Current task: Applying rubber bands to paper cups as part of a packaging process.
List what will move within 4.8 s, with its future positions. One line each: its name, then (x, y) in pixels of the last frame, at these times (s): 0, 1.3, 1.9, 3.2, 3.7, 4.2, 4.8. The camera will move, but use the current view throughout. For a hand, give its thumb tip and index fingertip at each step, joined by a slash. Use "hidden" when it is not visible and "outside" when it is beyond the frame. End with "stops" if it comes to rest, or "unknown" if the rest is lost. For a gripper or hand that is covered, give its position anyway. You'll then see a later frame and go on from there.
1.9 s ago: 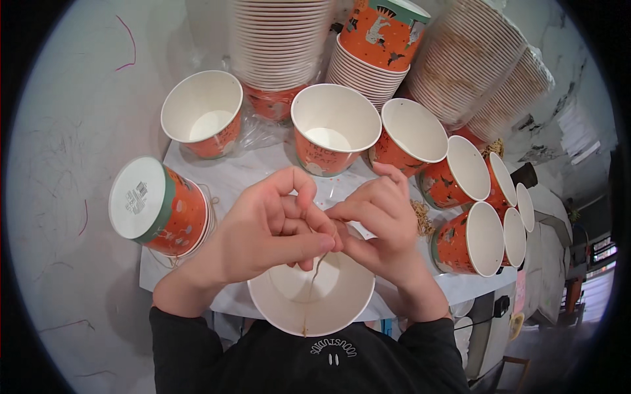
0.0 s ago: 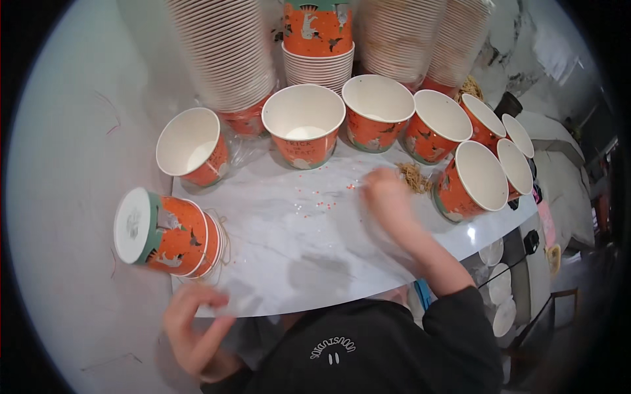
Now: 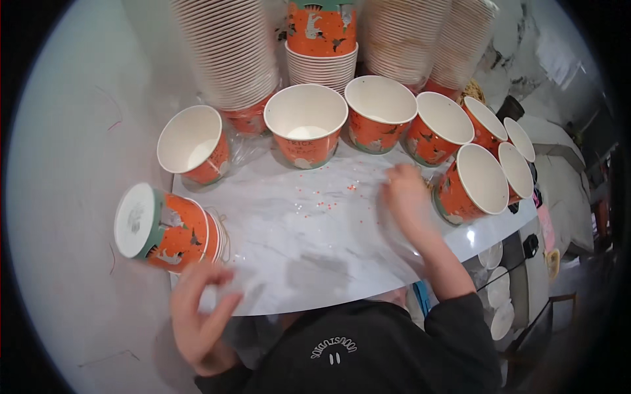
orange paper cup: (194, 146) (318, 211) (305, 211) (205, 157) (268, 185) (289, 192) (289, 192)
bunch of tan rubber bands: (427, 183) (389, 209) stops
tan rubber band strand: hidden hidden hidden (375, 211) (358, 212) (351, 194) (354, 190)
left hand: (224, 280)/(215, 265) (340, 196)/(330, 150) (342, 230)/(343, 217) (235, 156)/(230, 156) (287, 214)/(284, 196) (345, 221)/(342, 196) (341, 202)/(338, 202)
right hand: (384, 191)/(382, 187) (375, 185)/(369, 176) (371, 198)/(370, 198) (379, 212)/(373, 209) (365, 200)/(361, 193) (359, 194)/(358, 187) (365, 193)/(362, 185)

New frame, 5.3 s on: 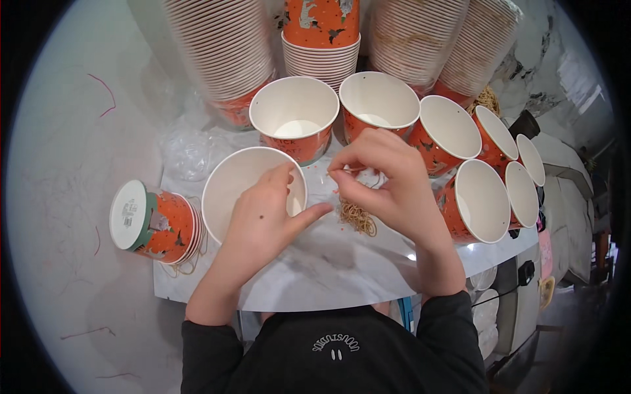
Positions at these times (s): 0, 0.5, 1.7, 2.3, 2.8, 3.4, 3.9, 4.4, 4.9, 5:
orange paper cup: (254, 195) (309, 201) (304, 215) (300, 216) (303, 193) (308, 235) (312, 258) (311, 264) (322, 268) (334, 274)
tan rubber band strand: (350, 170) (325, 162) hidden hidden (318, 177) (324, 188) (330, 190) (336, 193) (323, 192) (327, 199)
left hand: (317, 200)/(298, 171) (297, 198)/(306, 153) (307, 185)/(313, 186) (311, 184)/(319, 187) (292, 183)/(290, 182) (312, 206)/(312, 179) (319, 199)/(321, 190) (315, 198)/(314, 199) (317, 201)/(325, 201) (322, 201)/(330, 200)
right hand: (344, 177)/(340, 168) (330, 167)/(330, 158) (327, 182)/(324, 172) (330, 182)/(325, 171) (333, 183)/(329, 162) (326, 194)/(315, 197) (316, 183)/(311, 177) (356, 199)/(356, 184) (332, 189)/(329, 182) (333, 187)/(331, 180)

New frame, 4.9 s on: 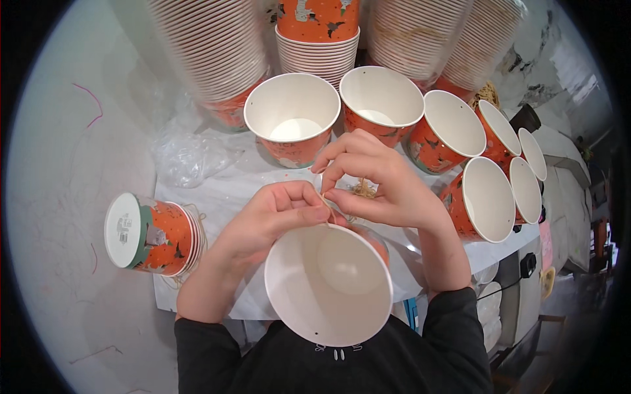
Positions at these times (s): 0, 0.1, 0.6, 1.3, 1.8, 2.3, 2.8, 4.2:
orange paper cup: (329, 281) (341, 286) (362, 271) (361, 268) (361, 268) (360, 269) (361, 269) (349, 267)
tan rubber band strand: (326, 201) (331, 207) (328, 204) (332, 199) (325, 208) (335, 212) (324, 204) (326, 198)
left hand: (320, 211)/(328, 210) (325, 210)/(333, 208) (326, 205)/(329, 196) (315, 185)/(325, 172) (302, 199)/(309, 192) (320, 205)/(327, 195) (315, 195)/(320, 187) (317, 190)/(320, 189)
right hand: (335, 197)/(332, 190) (336, 195)/(334, 188) (343, 192)/(338, 183) (350, 179)/(346, 169) (332, 190)/(328, 181) (331, 191)/(328, 183) (335, 190)/(332, 178) (333, 191)/(337, 176)

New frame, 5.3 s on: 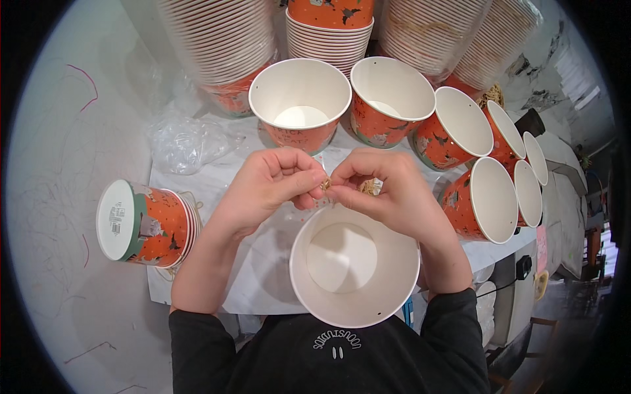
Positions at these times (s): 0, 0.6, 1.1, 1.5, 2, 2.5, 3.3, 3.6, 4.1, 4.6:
orange paper cup: (354, 263) (350, 260) (350, 262) (350, 262) (348, 263) (349, 265) (345, 269) (344, 267) (344, 270) (348, 279)
tan rubber band strand: (325, 186) (325, 194) (330, 194) (324, 193) (315, 185) (319, 191) (319, 202) (308, 193) (287, 179) (316, 217)
left hand: (317, 172)/(319, 178) (312, 179)/(315, 177) (315, 186)/(316, 184) (305, 179)/(306, 177) (305, 168)/(307, 169) (310, 167)/(311, 167) (316, 191)/(292, 175) (314, 189)/(285, 172) (261, 146)/(232, 145) (302, 191)/(299, 163)
right hand: (335, 194)/(342, 185) (347, 202)/(350, 195) (350, 206)/(351, 197) (357, 209)/(358, 199) (326, 203)/(337, 196) (338, 209)/(341, 199) (327, 207)/(328, 198) (321, 210)/(327, 198) (325, 217)/(325, 211) (323, 190)/(309, 173)

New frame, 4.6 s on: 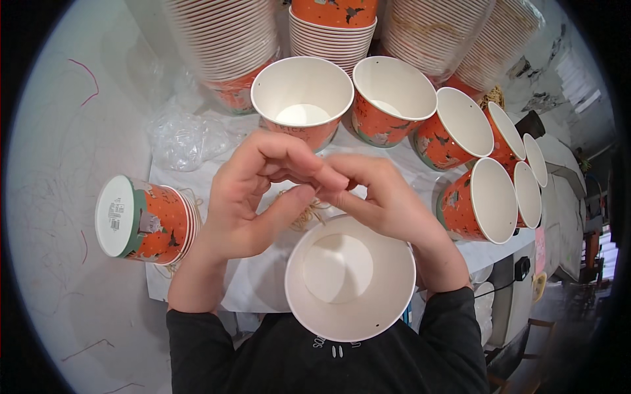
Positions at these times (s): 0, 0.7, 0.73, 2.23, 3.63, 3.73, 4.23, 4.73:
orange paper cup: (350, 276) (349, 284) (350, 284) (353, 280) (341, 228) (334, 211) (304, 189) (307, 194)
bunch of tan rubber bands: (307, 214) (316, 195) (319, 196) (280, 192) (248, 166) stops
tan rubber band strand: (318, 213) (312, 195) (316, 195) (368, 194) (380, 187) (373, 181) (325, 162) (340, 148)
left hand: (306, 187)/(304, 158) (327, 183)/(335, 163) (332, 186)/(340, 174) (277, 161)/(278, 171) (324, 302)/(361, 279) (320, 287)/(356, 258) (306, 231)/(344, 187) (300, 225)/(330, 169)
right hand: (325, 186)/(312, 170) (379, 135)/(335, 154) (391, 127)/(342, 147) (391, 144)/(392, 136) (585, 264)/(570, 266) (573, 315)/(562, 306) (389, 206)/(386, 193) (362, 190)/(364, 181)

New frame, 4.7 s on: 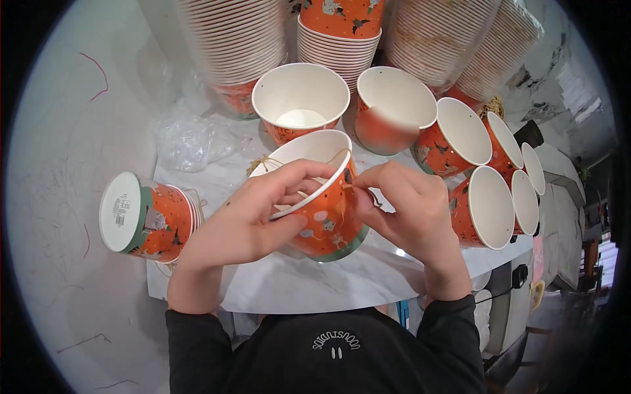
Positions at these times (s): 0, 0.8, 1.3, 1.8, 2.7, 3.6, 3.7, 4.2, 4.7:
orange paper cup: (312, 197) (313, 201) (313, 227) (319, 236) (349, 254) (340, 266) stops
tan rubber band strand: (344, 154) (343, 154) (347, 176) (351, 197) (330, 279) (324, 252) (328, 256) (333, 264) (328, 265)
left hand: (304, 226)/(335, 174) (309, 224)/(336, 173) (324, 192)/(342, 183) (323, 214)/(330, 211) (334, 205)/(330, 181) (305, 198)/(302, 194) (302, 201)/(300, 196) (310, 197)/(308, 191) (313, 197)/(312, 190)
right hand: (364, 195)/(366, 186) (364, 192)/(364, 185) (356, 198)/(355, 190) (372, 198)/(364, 188) (355, 213)/(347, 202) (328, 201)/(324, 189) (327, 202)/(327, 194) (331, 193)/(330, 187) (327, 203)/(328, 191)

